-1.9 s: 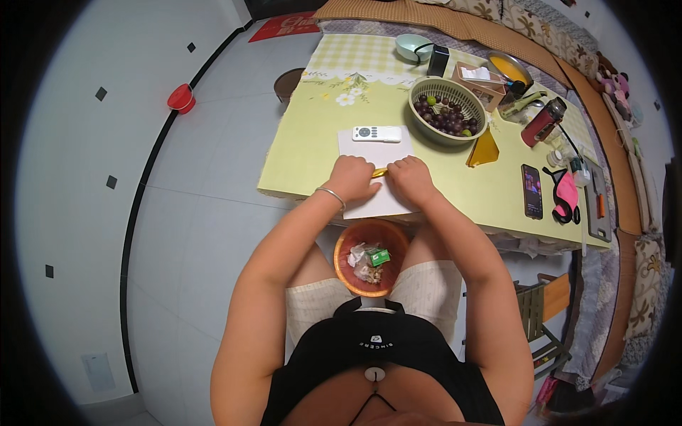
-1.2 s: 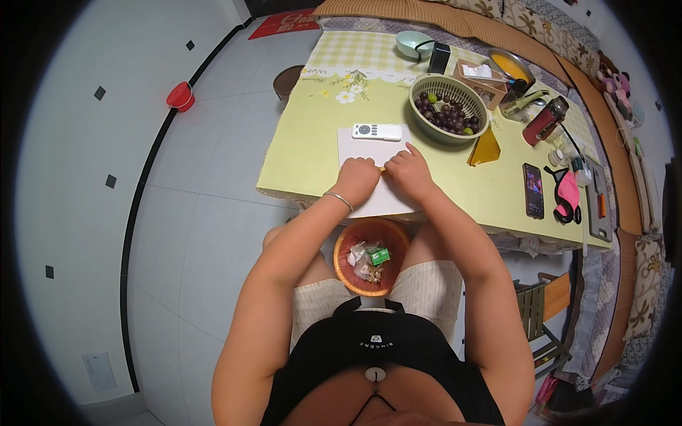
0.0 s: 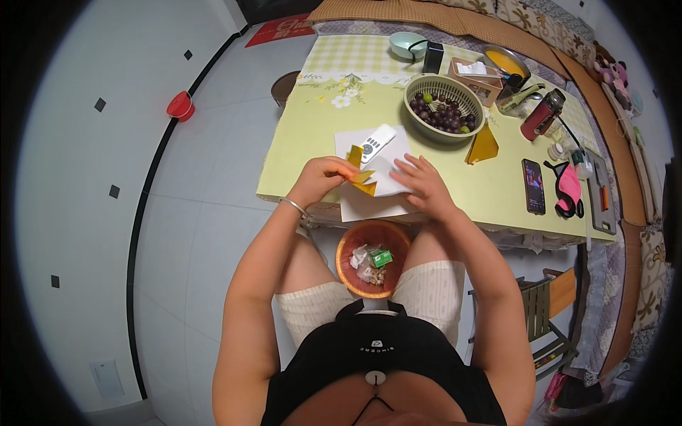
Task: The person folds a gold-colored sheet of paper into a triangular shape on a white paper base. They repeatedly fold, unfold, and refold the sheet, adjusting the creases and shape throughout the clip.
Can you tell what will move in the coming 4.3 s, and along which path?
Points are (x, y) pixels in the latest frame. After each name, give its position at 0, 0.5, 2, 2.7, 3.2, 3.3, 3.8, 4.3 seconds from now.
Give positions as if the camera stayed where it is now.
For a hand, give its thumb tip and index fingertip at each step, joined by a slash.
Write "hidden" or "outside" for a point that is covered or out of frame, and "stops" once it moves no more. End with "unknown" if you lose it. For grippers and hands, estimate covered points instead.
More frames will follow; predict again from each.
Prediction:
gold foil paper sheet: (375, 179) (381, 186) (376, 197) (375, 196) (378, 188) (379, 186) (383, 184) (383, 182)
left hand: (342, 181)/(353, 177) (359, 182)/(366, 185) (343, 222)/(347, 216) (347, 210)/(346, 207) (349, 183)/(343, 184) (351, 183)/(345, 180) (392, 223)/(381, 185) (391, 227)/(390, 190)
right hand: (409, 195)/(393, 169) (418, 207)/(409, 186) (414, 224)/(396, 210) (399, 205)/(400, 199) (403, 173)/(412, 175) (402, 171)/(412, 174) (402, 170)/(411, 174) (400, 176)/(405, 162)

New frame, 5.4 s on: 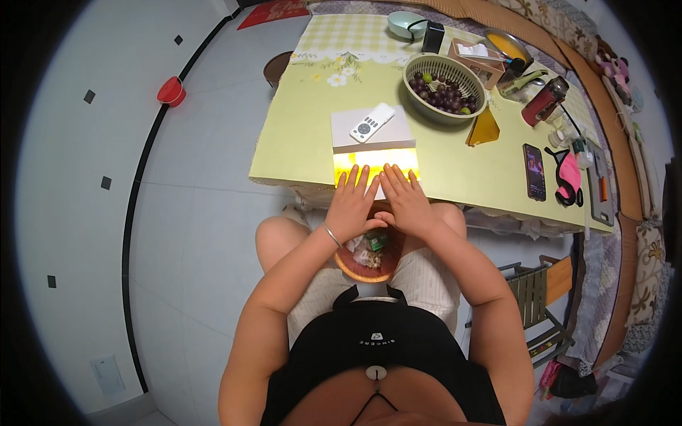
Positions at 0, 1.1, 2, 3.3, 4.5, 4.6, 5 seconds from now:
left hand: (384, 221)/(377, 177) (366, 188)/(364, 185) (379, 180)/(375, 184) (345, 186)/(351, 179) (350, 165)/(349, 152) (351, 164)/(350, 151) (352, 175)/(357, 162)
right hand: (378, 214)/(384, 173) (405, 202)/(403, 193) (394, 195)/(394, 167) (370, 195)/(375, 184) (372, 183)/(380, 179) stops

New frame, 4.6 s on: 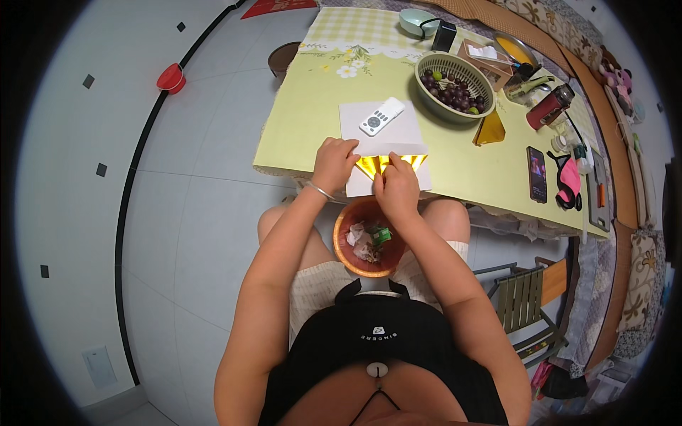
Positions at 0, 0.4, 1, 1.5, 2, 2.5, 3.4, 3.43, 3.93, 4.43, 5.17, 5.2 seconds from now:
gold foil paper sheet: (376, 164) (379, 163) (380, 163) (385, 170) (389, 175) (390, 175) (386, 172) (386, 171) (387, 183) (388, 127) (383, 107) (384, 107)
left hand: (358, 157)/(357, 144) (360, 168)/(365, 155) (359, 188)/(367, 169) (373, 162)/(368, 154) (376, 164)/(378, 161) (387, 199)/(389, 161) (365, 205)/(380, 169) (365, 199)/(375, 162) (357, 178)/(360, 171) (346, 135)/(345, 133) (339, 119)/(337, 116) (340, 119)/(338, 116)
right hand: (379, 176)/(386, 171) (380, 174)/(387, 168) (380, 175)/(379, 156) (399, 170)/(397, 142) (402, 166)/(392, 156) (398, 176)/(395, 151) (398, 194)/(396, 151) (400, 195)/(397, 152) (416, 186)/(413, 172) (428, 140)/(430, 133) (425, 122)/(431, 120) (426, 122)/(431, 119)

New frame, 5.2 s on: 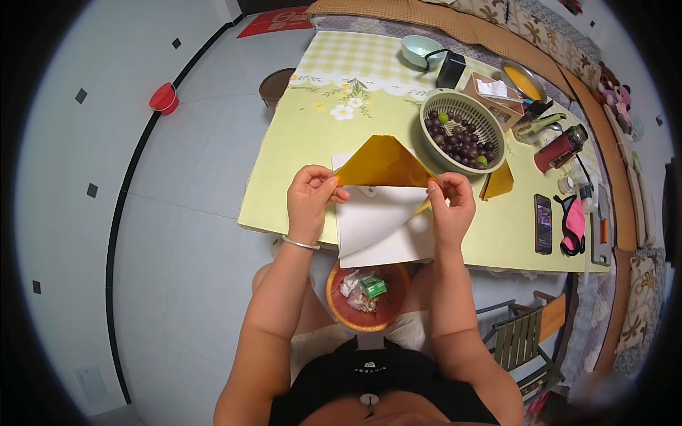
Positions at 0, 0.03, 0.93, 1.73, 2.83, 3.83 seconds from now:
gold foil paper sheet: (384, 164) (385, 164) (382, 179) (400, 202) (506, 178) (501, 176)
left hand: (333, 177)/(330, 173) (333, 177)/(331, 174) (338, 187)/(338, 180) (355, 197)/(356, 176) (361, 211)/(363, 200) (368, 220)/(369, 210)
right hand: (431, 182)/(438, 180) (432, 182)/(438, 179) (422, 193)/(419, 186) (440, 200)/(440, 197) (504, 189)/(506, 181) (489, 191)/(488, 184)

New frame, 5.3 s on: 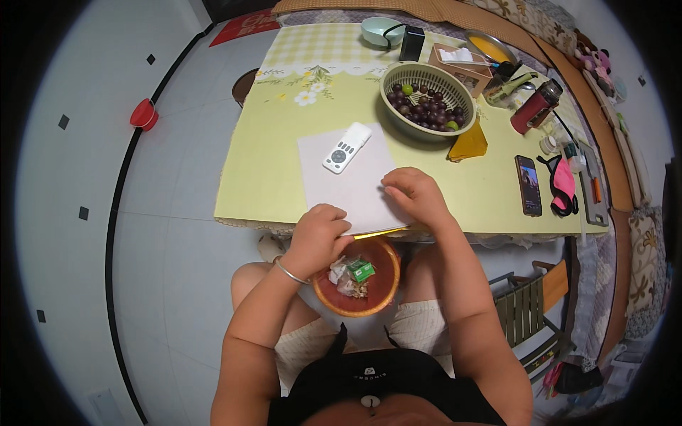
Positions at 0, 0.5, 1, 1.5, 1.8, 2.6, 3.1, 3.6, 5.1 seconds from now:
gold foil paper sheet: (354, 189) (340, 188) (334, 189) (342, 194) (354, 189) (346, 173) (349, 171) (350, 170) (347, 175)
white remote control: (346, 147) (347, 147) (341, 133) stops
left hand: (349, 240)/(346, 227) (350, 234)/(347, 229) (342, 234)/(341, 231) (336, 214)/(334, 213) (330, 192)/(325, 188) (321, 186)/(309, 160) (361, 224)/(338, 177) (365, 227)/(355, 183) (302, 169)/(299, 167)
right hand: (391, 190)/(387, 182) (351, 182)/(346, 174) (349, 180)/(342, 158) (370, 196)/(366, 179) (393, 183)/(395, 183) (382, 162)/(392, 161) (382, 162)/(391, 163) (386, 165)/(397, 139) (383, 165)/(382, 152)

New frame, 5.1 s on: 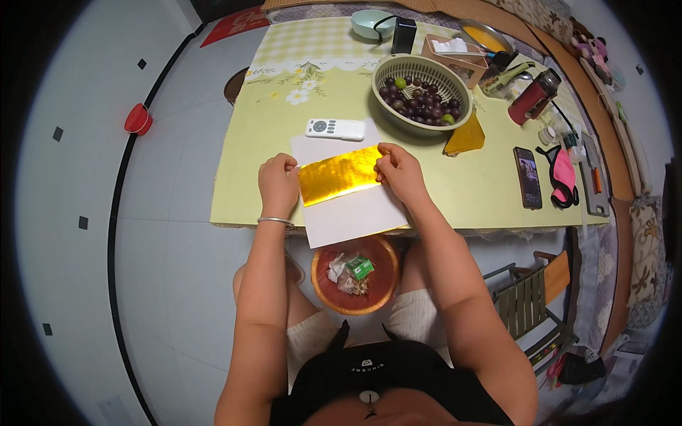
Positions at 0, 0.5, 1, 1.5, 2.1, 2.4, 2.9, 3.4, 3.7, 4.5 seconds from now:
gold foil paper sheet: (340, 175) (342, 175) (343, 173) (346, 179) (349, 184) (350, 185) (357, 182) (369, 175) (352, 183) (352, 181)
left hand: (296, 169)/(292, 167) (293, 163)/(292, 164) (301, 184)/(300, 176) (302, 186)/(303, 190) (308, 198)/(300, 201) (306, 203)/(299, 204) (322, 200)/(346, 186) (359, 214)/(347, 174) (355, 232)/(323, 187) (336, 200)/(327, 196)
right hand: (378, 161)/(377, 148) (383, 158)/(386, 141) (384, 153)/(383, 153) (391, 158)/(393, 166) (393, 170)/(399, 177) (393, 171)/(399, 177) (387, 170)/(387, 155) (349, 221)/(348, 178) (367, 211)/(377, 167) (375, 186)/(374, 176)

